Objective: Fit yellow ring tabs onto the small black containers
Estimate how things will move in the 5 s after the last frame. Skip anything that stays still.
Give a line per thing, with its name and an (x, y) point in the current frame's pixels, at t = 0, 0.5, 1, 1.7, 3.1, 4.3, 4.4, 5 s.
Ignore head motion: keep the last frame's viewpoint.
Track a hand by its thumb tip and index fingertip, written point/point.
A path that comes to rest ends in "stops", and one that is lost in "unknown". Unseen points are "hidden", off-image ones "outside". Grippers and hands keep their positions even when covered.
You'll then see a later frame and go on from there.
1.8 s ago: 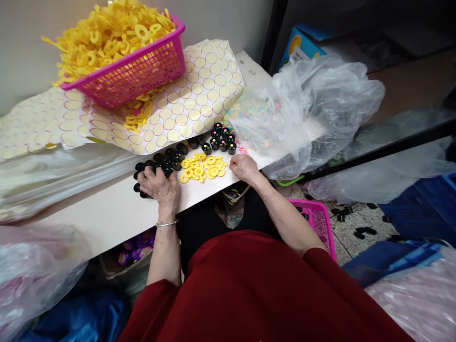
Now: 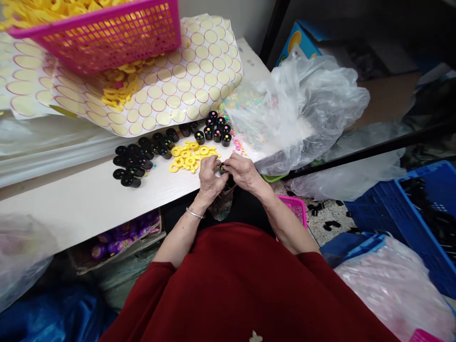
small black container: (223, 169) (228, 163) (220, 149) (216, 144) stops
small black container: hidden hidden hidden (124, 200) (221, 167) (210, 156) (205, 151) (206, 145)
left hand: (222, 170)/(218, 155) (215, 168)/(217, 156) (215, 168)/(213, 166) (143, 187)/(121, 190) (223, 170)/(220, 168) (215, 159)/(210, 158) (211, 155)/(206, 153) (207, 149)/(202, 151)
right hand: (225, 166)/(221, 169) (224, 166)/(225, 160) (217, 151)/(217, 148) (234, 154)/(232, 154) (230, 155)/(226, 158) (242, 158)/(238, 157) (244, 157)/(240, 155) (242, 153)/(238, 156)

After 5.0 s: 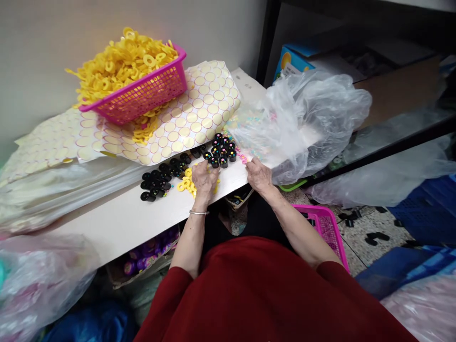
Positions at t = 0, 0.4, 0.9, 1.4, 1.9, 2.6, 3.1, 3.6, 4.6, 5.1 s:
small black container: hidden hidden hidden (207, 174) (238, 180) (237, 181) (237, 181) (234, 177) (229, 165) (229, 165)
left hand: (216, 167)/(212, 169) (182, 173)/(175, 175) (183, 173)/(178, 173) (207, 176)/(202, 171) (238, 183)/(237, 178) (238, 183)/(238, 179) (238, 183)/(239, 179) (236, 178)/(234, 174) (189, 198)/(187, 197) (155, 195)/(141, 199)
right hand: (249, 167)/(246, 169) (239, 175)/(237, 177) (238, 174)/(238, 178) (241, 173)/(241, 177) (241, 177)/(239, 181) (240, 178)/(237, 184) (240, 178)/(238, 183) (243, 177)/(241, 176) (250, 167)/(249, 169) (247, 171)/(245, 172)

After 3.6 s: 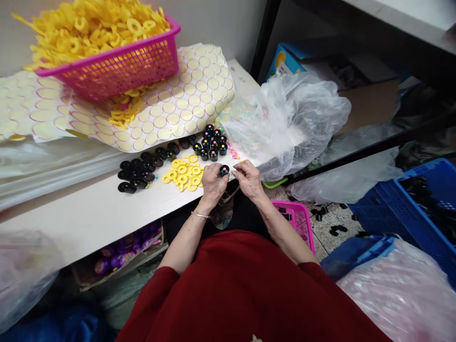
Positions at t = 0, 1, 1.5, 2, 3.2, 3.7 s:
small black container: (224, 171) (219, 158) stops
small black container: hidden hidden hidden hidden (224, 178) (229, 169)
left hand: (226, 172)/(224, 168) (175, 190)/(173, 189) (136, 186)/(118, 190) (127, 192)/(118, 186) (228, 181)/(222, 174) (232, 174)/(230, 166)
right hand: (233, 171)/(232, 170) (241, 162)/(238, 164) (237, 166)/(235, 166) (236, 168)/(232, 167) (243, 175)/(243, 180) (236, 167)/(232, 171)

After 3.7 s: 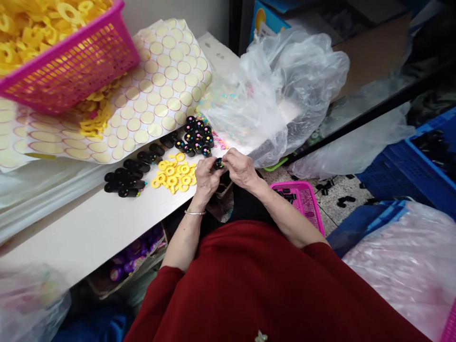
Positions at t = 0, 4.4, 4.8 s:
small black container: hidden (136, 189) (153, 190)
left hand: (223, 167)/(219, 160) (141, 191)/(134, 191) (163, 191)/(150, 188)

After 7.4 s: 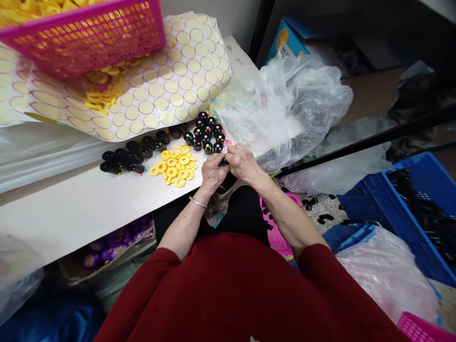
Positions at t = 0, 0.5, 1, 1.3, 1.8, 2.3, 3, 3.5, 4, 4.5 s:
small black container: (225, 161) (221, 157) (218, 153) (218, 151) (218, 151) (218, 151) (218, 151) (218, 151) (218, 151) hidden
small black container: hidden hidden hidden hidden (130, 172) (220, 165) (223, 163) (220, 164) (220, 161) (211, 150)
left hand: (228, 164)/(229, 159) (227, 160)/(223, 155) (219, 160)/(214, 154) (156, 161)/(142, 163) (140, 164)/(135, 170) (223, 169)/(220, 163) (227, 166)/(223, 160) (224, 166)/(223, 162) (223, 165)/(221, 162) (219, 153)/(212, 155)
right hand: (229, 159)/(226, 164) (238, 148)/(233, 149) (234, 149)/(231, 153) (235, 154)/(233, 162) (232, 157)/(230, 162) (233, 163)/(231, 166) (227, 157)/(225, 159) (221, 162)/(218, 166) (228, 161)/(226, 157) (232, 150)/(228, 150)

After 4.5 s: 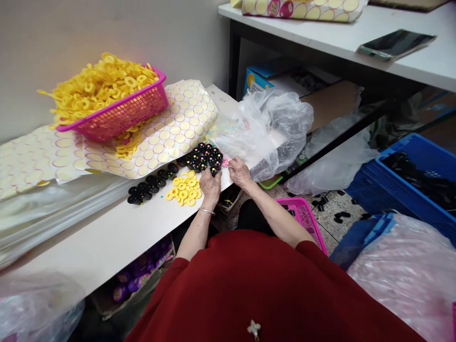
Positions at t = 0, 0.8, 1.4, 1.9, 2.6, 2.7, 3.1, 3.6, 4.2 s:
small black container: hidden hidden hidden (134, 203) (216, 186) (220, 183) (221, 183) (220, 184) (208, 175)
left hand: (220, 172)/(214, 175) (168, 203)/(158, 201) (130, 208)/(127, 203) (141, 200)/(137, 198) (220, 188)/(215, 182) (227, 185)/(222, 180) (224, 185)/(223, 180) (222, 185)/(223, 181) (213, 178)/(211, 178)
right hand: (230, 168)/(227, 168) (232, 167)/(230, 170) (234, 167)/(232, 170) (233, 169)/(231, 172) (225, 176)/(226, 177) (225, 178)/(225, 180) (222, 179)/(221, 182) (221, 180)/(219, 185) (248, 192)/(248, 193)

